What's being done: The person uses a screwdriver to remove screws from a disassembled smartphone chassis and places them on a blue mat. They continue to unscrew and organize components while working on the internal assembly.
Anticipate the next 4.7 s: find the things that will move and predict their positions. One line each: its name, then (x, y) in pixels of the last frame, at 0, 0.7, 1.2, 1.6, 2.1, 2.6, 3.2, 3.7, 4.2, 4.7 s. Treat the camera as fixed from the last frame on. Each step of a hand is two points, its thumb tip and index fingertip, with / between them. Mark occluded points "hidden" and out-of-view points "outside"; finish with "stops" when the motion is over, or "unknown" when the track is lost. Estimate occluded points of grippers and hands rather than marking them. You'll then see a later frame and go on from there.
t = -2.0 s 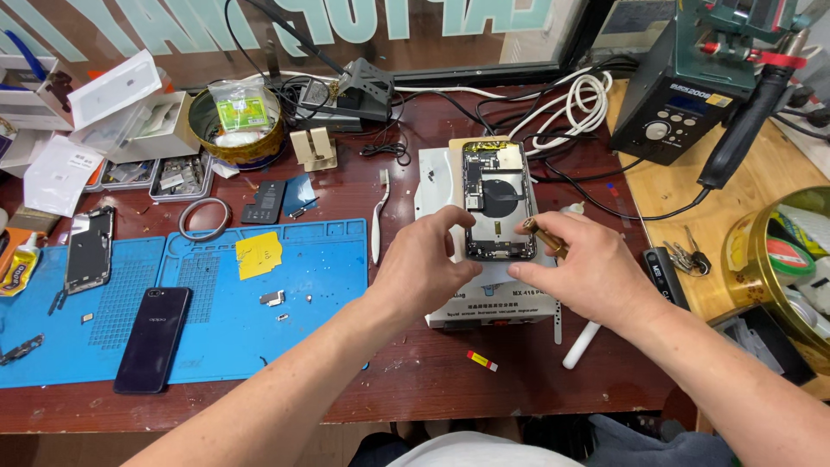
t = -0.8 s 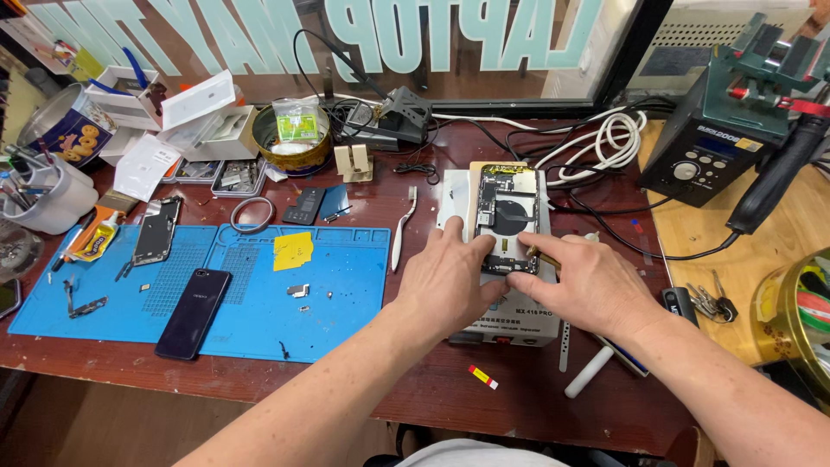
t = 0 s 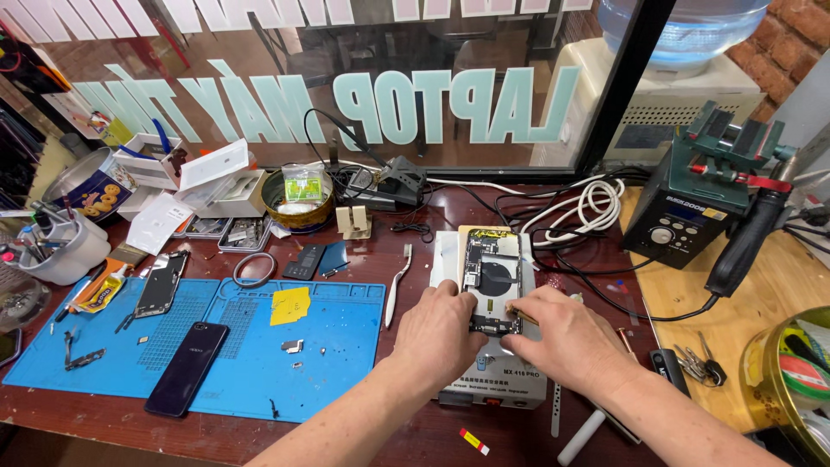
brass precision screwdriver: (528, 317) (522, 319) (514, 320) (512, 322) (515, 325) (518, 329) (548, 311) stops
left hand: (481, 343)/(467, 319) (474, 344)/(460, 316) (462, 346)/(452, 319) (458, 340)/(446, 319) (454, 343)/(450, 293) (452, 338)/(457, 308) (470, 343)/(496, 326) (476, 337)/(500, 328) stops
right hand: (508, 344)/(511, 305) (497, 345)/(509, 314) (495, 349)/(503, 313) (482, 343)/(492, 308) (483, 344)/(491, 311) (486, 346)/(493, 312) (522, 321)/(522, 316) (515, 324)/(519, 318) (525, 329)/(523, 319) (523, 329)/(522, 320)

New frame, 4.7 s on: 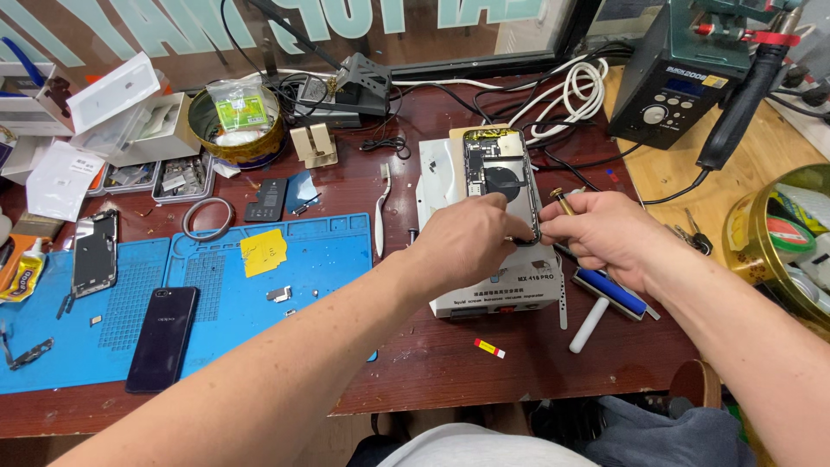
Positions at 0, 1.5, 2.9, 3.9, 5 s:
brass precision screwdriver: (568, 209) (569, 223) (557, 191) (567, 198) (560, 166)
left hand: (506, 250)/(529, 237) (499, 243)/(494, 213) (507, 243)/(509, 226) (504, 250)/(525, 238) (365, 249)/(368, 248)
right hand: (546, 229)/(542, 220) (545, 240)/(532, 228) (531, 234)/(554, 217) (548, 226)/(549, 212) (535, 183)/(535, 178)

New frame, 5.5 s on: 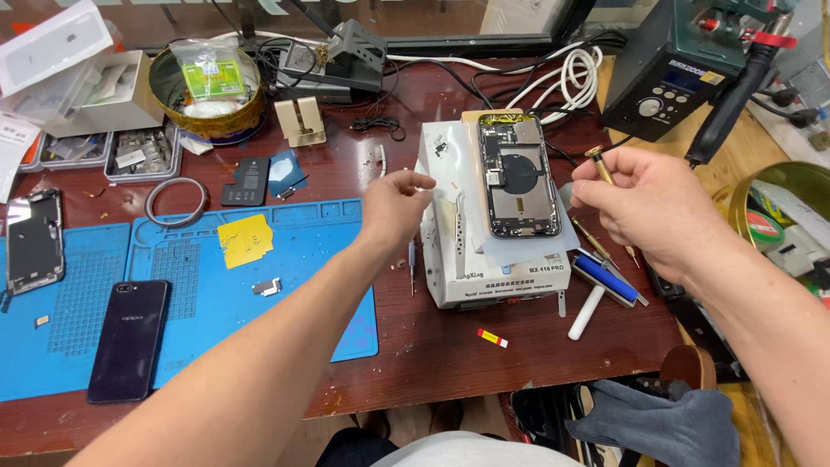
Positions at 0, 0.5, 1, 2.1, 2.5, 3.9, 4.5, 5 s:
brass precision screwdriver: (606, 174) (635, 188) (643, 187) (609, 168) (622, 170) (574, 204) (571, 203) (577, 201)
left hand: (427, 198)/(429, 190) (451, 185)/(429, 175) (437, 178)/(423, 165) (522, 182)/(521, 179) (539, 183)/(540, 191) (523, 241)/(527, 227) (526, 241)/(540, 229) (521, 243)/(544, 235)
right hand: (582, 188)/(576, 181) (610, 200)/(604, 194) (611, 198)/(609, 190) (574, 180)/(581, 169) (581, 185)/(588, 161) (556, 233)/(545, 209) (551, 237)/(540, 210) (557, 217)/(549, 201)

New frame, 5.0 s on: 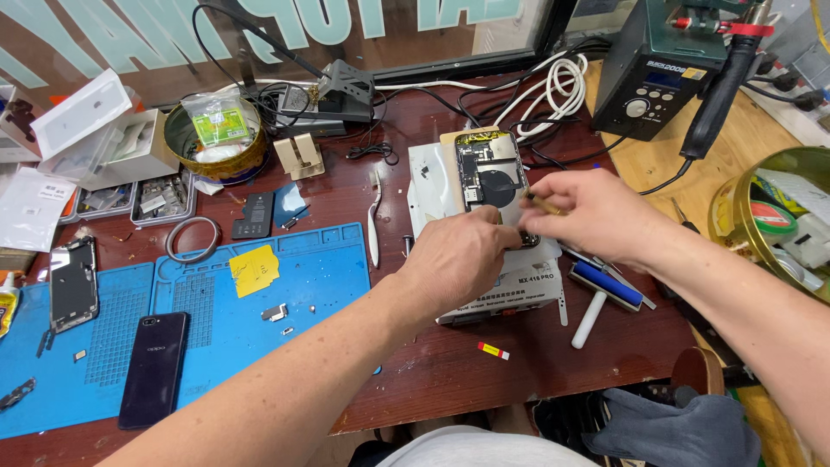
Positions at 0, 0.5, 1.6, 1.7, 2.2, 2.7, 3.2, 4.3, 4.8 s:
brass precision screwdriver: (547, 206) (574, 205) (567, 211) (566, 211) (585, 202) (579, 203) (579, 200) (538, 183) (403, 247)
left hand: (492, 252)/(516, 243) (491, 252)/(517, 244) (488, 250)/(510, 243) (488, 250)/(510, 243) (490, 250)/(513, 242) (491, 247)/(519, 243) (487, 249)/(520, 242) (449, 247)/(455, 230) (251, 332)/(254, 332)
right hand: (529, 224)/(522, 209) (595, 169)/(569, 197) (587, 177)/(560, 205) (589, 178)/(561, 202) (614, 166)/(585, 191) (606, 168)/(577, 194) (608, 164)/(576, 192) (566, 136)/(531, 170) (389, 247)/(384, 258)

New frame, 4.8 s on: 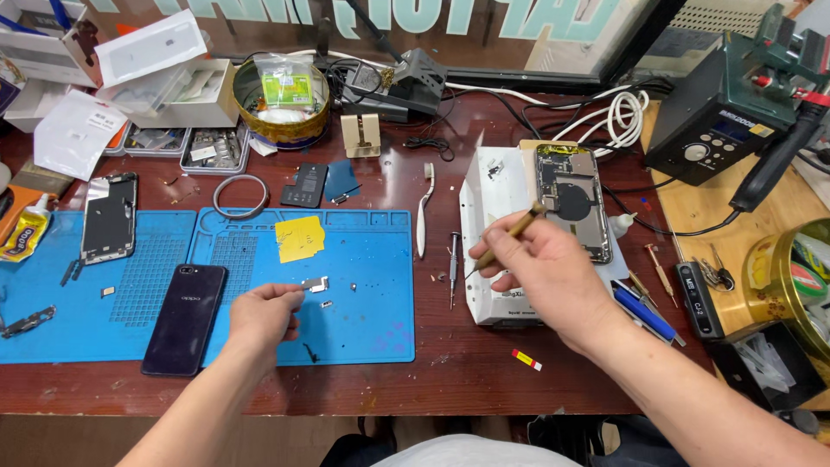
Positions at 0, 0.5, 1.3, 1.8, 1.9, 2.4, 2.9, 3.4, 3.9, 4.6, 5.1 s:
brass precision screwdriver: (506, 237) (460, 274) (601, 280) (664, 278) (667, 269) (690, 234) (651, 242) (619, 244) (605, 241) (627, 264) (658, 250)
left hand: (302, 294)/(303, 295) (420, 293)/(429, 301) (542, 301)/(534, 320) (597, 302)/(600, 313) (604, 299)/(601, 312) (593, 277)/(586, 293) (598, 275)/(599, 304) (553, 276)/(571, 291) (548, 276)/(560, 290) (563, 299)/(576, 312) (595, 293)/(591, 304)
right hand: (494, 235)/(481, 245) (454, 268)/(443, 274) (577, 278)/(577, 281) (641, 274)/(635, 274) (650, 262)/(634, 270) (678, 220)/(657, 229) (634, 235)/(614, 235) (613, 230)/(588, 239) (593, 231)/(571, 244) (622, 250)/(599, 262) (655, 238)/(632, 247)

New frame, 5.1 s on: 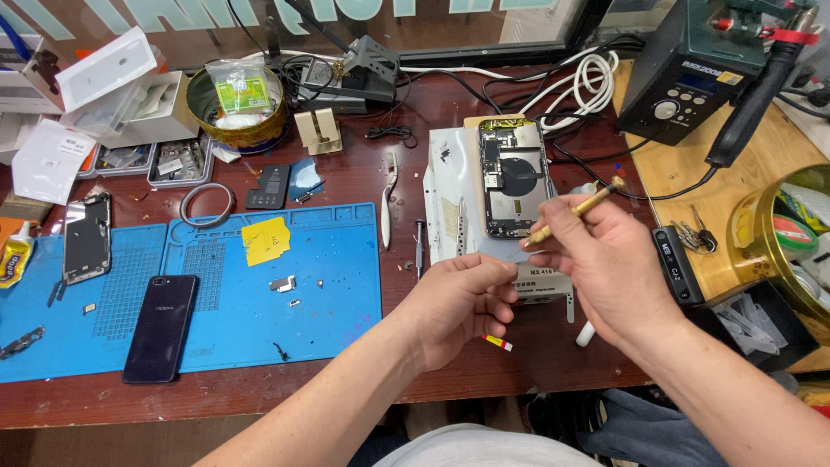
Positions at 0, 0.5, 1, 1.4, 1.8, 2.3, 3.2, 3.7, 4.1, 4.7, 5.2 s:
brass precision screwdriver: (564, 218) (554, 184) (549, 188) (547, 184) (551, 182) (549, 177) (549, 181) (575, 156) (404, 207) (364, 251) (377, 258)
left hand: (510, 269)/(510, 279) (482, 227)/(478, 220) (491, 222)/(485, 222) (496, 218)/(488, 221) (496, 216)/(492, 220) (500, 215)/(486, 225) (494, 218)/(488, 223) (447, 235)/(448, 235) (245, 319)/(247, 311) (254, 317)/(258, 310) (251, 318)/(257, 312)
right hand: (557, 207)/(542, 218) (537, 183)/(540, 180) (525, 191)/(528, 191) (524, 182)/(529, 184) (529, 182)/(534, 181) (531, 174)/(539, 171) (526, 180)/(529, 182) (551, 150)/(556, 150) (384, 209)/(387, 206) (347, 253)/(350, 256) (360, 261)/(363, 263)

